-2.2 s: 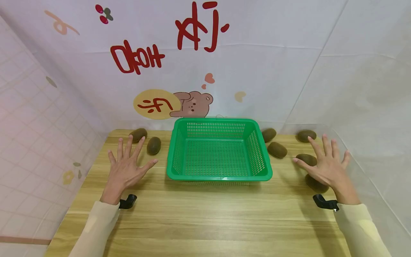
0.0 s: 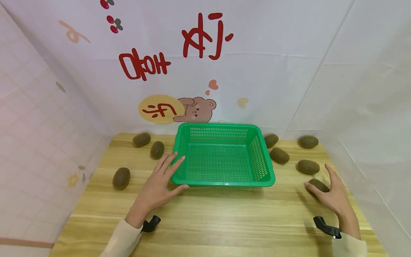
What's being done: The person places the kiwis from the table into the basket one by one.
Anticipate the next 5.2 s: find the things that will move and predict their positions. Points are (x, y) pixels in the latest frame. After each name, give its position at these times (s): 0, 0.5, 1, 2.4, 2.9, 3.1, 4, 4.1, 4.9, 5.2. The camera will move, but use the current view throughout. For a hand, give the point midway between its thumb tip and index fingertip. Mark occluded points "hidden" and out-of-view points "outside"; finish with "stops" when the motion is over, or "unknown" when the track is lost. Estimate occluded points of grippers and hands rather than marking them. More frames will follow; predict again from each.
brown kiwi: (318, 187) (318, 187) (319, 187) (310, 178) (301, 173) (298, 171) (281, 157) (277, 156) (256, 153) (203, 150)
left hand: (185, 173) (193, 179) (195, 184) stops
right hand: (320, 174) (318, 183) (318, 185) (309, 177) (300, 170) (297, 169) (279, 155) (275, 153) (253, 151) (253, 151)

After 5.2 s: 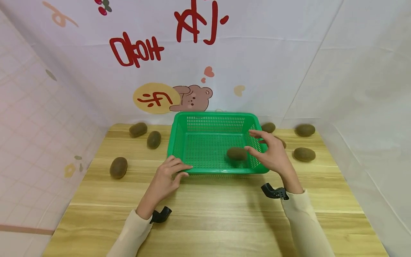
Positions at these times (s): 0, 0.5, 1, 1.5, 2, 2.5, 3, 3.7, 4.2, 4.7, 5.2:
brown kiwi: (304, 154) (304, 154) (304, 154) (304, 154) (304, 154) (304, 154) (304, 154) (304, 155) (304, 157) (301, 152) (297, 147)
right hand: (249, 140) (256, 138) (269, 136) (285, 134) (300, 138) (309, 142) (310, 149) (306, 153) (306, 155) (303, 150) (298, 145)

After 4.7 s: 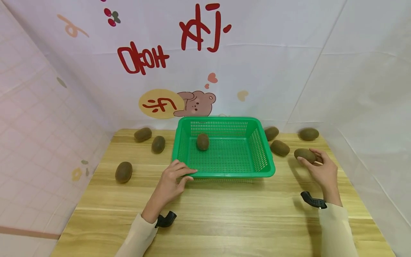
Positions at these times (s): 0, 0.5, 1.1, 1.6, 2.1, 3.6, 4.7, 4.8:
brown kiwi: (305, 156) (300, 150) (291, 147) (281, 147) (270, 148) (239, 164) stops
right hand: (307, 154) (301, 149) (291, 147) (282, 147) (271, 148) (269, 144) (288, 143) (288, 143)

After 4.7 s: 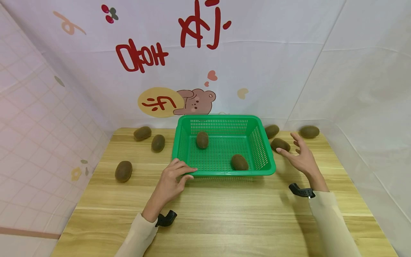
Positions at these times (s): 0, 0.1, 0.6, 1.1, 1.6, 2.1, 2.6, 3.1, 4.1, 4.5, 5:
brown kiwi: (281, 145) (281, 145) (281, 145) (281, 145) (281, 146) (283, 145) (284, 141) (282, 136) (266, 130) (259, 130) (251, 161)
right hand: (288, 141) (288, 141) (286, 142) (284, 144) (284, 146) (286, 145) (288, 142) (286, 137) (268, 129) (261, 130) (261, 132)

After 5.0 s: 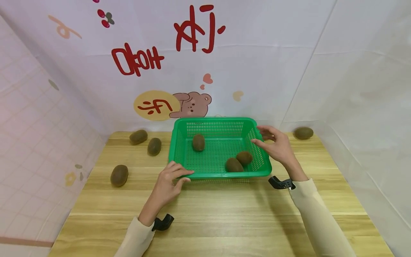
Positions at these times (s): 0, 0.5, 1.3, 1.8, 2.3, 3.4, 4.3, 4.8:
right hand: (256, 134) (262, 132) (274, 130) (273, 130) (270, 131) (271, 132) (276, 130) (275, 128)

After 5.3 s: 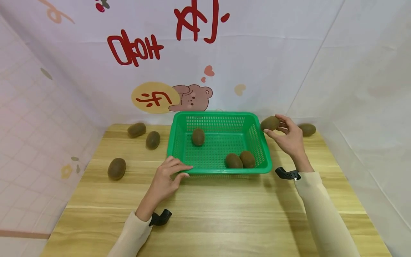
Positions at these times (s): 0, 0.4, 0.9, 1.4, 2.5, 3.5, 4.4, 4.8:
brown kiwi: (270, 124) (263, 126) (254, 130) (218, 135) stops
right hand: (272, 123) (265, 125) (255, 129) (255, 128) (283, 124) (306, 125) (310, 128) (310, 127)

